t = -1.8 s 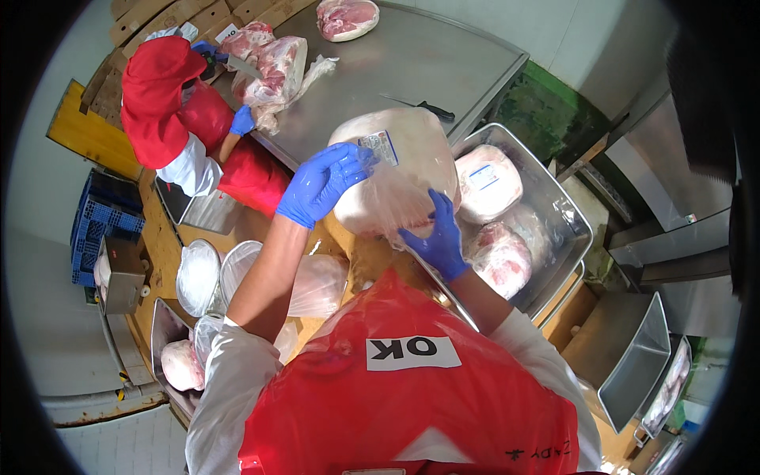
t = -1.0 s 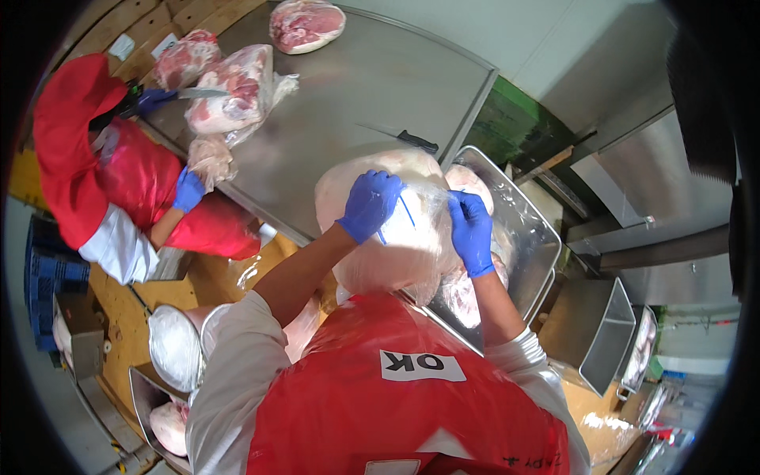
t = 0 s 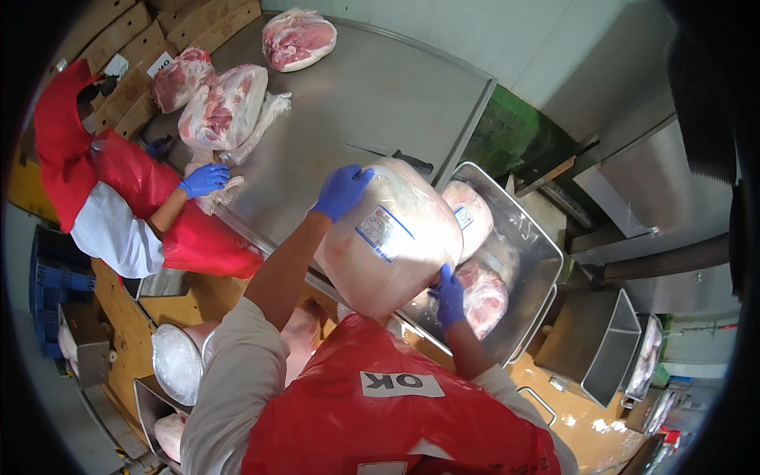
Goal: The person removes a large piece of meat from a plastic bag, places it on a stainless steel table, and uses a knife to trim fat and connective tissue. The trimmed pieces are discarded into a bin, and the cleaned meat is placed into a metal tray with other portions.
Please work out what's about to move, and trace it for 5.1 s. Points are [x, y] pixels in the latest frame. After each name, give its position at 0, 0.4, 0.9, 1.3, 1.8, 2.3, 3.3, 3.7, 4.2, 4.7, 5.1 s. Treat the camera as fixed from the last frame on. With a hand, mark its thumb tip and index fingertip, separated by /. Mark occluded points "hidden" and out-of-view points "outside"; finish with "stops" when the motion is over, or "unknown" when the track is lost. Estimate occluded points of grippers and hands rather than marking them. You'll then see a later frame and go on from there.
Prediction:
large pork leg: [387, 237] [382, 219] [388, 229] [383, 227] [385, 225] [364, 233] [340, 247] [344, 247] [353, 256] [348, 245] [348, 246]
clear plastic bag: [387, 237] [393, 217] [390, 229] [382, 227] [384, 226] [363, 233] [337, 248] [343, 247] [353, 255] [348, 244] [342, 249]
white and blue label: [384, 233] [384, 233] [384, 233] [384, 233] [384, 233] [371, 220] [326, 239] [342, 247] [427, 272] [413, 245] [394, 185]
left hand: [374, 175]/[362, 183] [360, 206]/[346, 200] [354, 197]/[357, 211] [352, 218]/[341, 213] [341, 177]/[341, 189] [329, 229]/[333, 245] [291, 200]/[288, 209] [278, 212]/[282, 220] [292, 207]/[294, 220] [283, 239]/[292, 240] [293, 297]/[302, 296]
right hand: [447, 266]/[435, 272] [481, 187]/[476, 195] [418, 270]/[442, 252] [389, 238]/[408, 207] [395, 237]/[443, 210] [387, 235]/[404, 193] [349, 248]/[349, 239] [361, 264]/[357, 244] [431, 282]/[428, 281] [415, 253]/[414, 249] [407, 191]/[403, 187]

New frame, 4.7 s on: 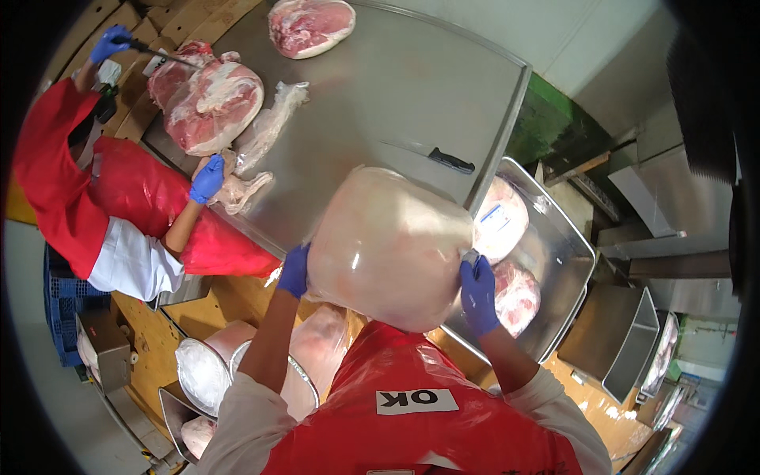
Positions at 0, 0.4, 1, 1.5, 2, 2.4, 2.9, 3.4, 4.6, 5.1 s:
large pork leg: [388, 248] [384, 250] [388, 247] [391, 247] [393, 246] [393, 244] [394, 242] [394, 246] [378, 241] [343, 254]
clear plastic bag: [388, 248] [383, 254] [383, 250] [391, 251] [395, 249] [393, 248] [396, 247] [395, 249] [381, 242] [344, 260]
white and blue label: [470, 258] [451, 189] [457, 186] [463, 188] [468, 183] [472, 182] [466, 182] [471, 194] [436, 176] [432, 219]
left hand: [313, 242]/[323, 242] [328, 305]/[337, 303] [308, 248]/[300, 257] [312, 232]/[307, 242] [338, 282]/[357, 284] [319, 287]/[327, 286] [344, 299]/[344, 300] [336, 290]/[347, 289] [349, 294]/[359, 285] [286, 304]/[300, 297]
right hand: [465, 260]/[462, 255] [454, 191]/[449, 186] [465, 192]/[463, 191] [474, 197]/[473, 200] [477, 194]/[468, 194] [478, 192]/[471, 194] [478, 195]/[471, 198] [478, 214]/[476, 217] [449, 189]/[445, 197] [433, 237]/[426, 245]

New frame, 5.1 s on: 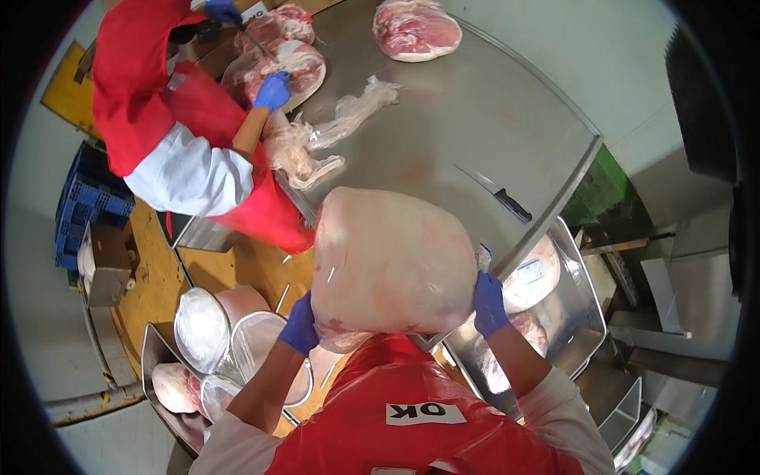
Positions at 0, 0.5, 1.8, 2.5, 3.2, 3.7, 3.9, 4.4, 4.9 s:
large pork leg: [393, 261] [449, 227] [452, 247] [452, 247] [440, 239] [440, 243] [443, 246] [451, 249] [459, 253]
clear plastic bag: [389, 267] [436, 237] [423, 286] [445, 265] [435, 228] [435, 250] [438, 254] [454, 270] [452, 271]
white and blue label: [484, 255] [508, 234] [550, 268] hidden hidden hidden hidden hidden hidden
left hand: [318, 290]/[334, 288] [393, 245]/[395, 255] [255, 347]/[264, 341] [406, 309]/[394, 298] [396, 297]/[369, 271] [392, 292]/[382, 280] [388, 297]/[379, 291] [381, 308]/[371, 294] [409, 328]/[415, 315]
right hand: [478, 272]/[468, 277] [503, 251]/[496, 247] [546, 289]/[538, 282] [450, 311]/[450, 295] [430, 101]/[430, 85] [476, 258]/[473, 238] [485, 271]/[480, 258] [516, 354]/[516, 353] [392, 344]/[391, 308]

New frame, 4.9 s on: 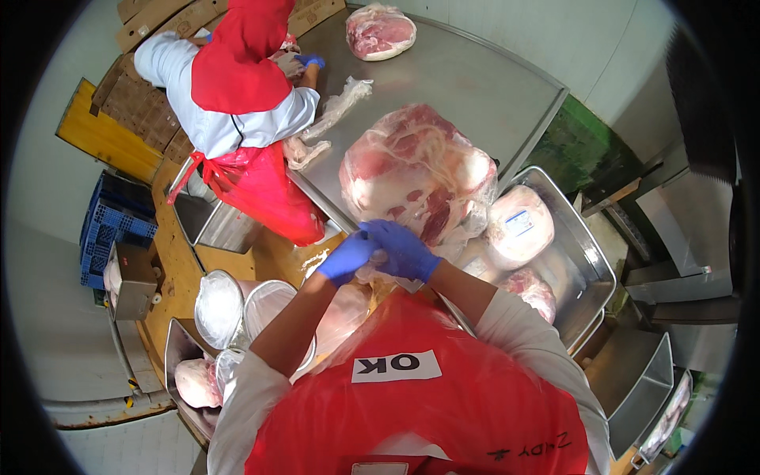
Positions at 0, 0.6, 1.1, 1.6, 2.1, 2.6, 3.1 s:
large pork leg: [416, 175] [413, 173] [409, 177] [405, 181] [405, 177] [413, 179] [385, 219]
clear plastic bag: [413, 190] [410, 182] [401, 180] [393, 181] [408, 180] [414, 183] [380, 226]
left hand: [383, 245]/[391, 238] [366, 223]/[353, 207] [347, 215]/[325, 193] [351, 214]/[341, 204] [364, 206]/[366, 205] [361, 200]/[376, 196] [318, 234]/[329, 229]
right hand: [372, 264]/[365, 226] [407, 215]/[410, 189] [404, 160]/[405, 145] [378, 113]/[378, 114] [449, 186]/[466, 155] [459, 161]/[485, 154] [440, 208]/[449, 201]

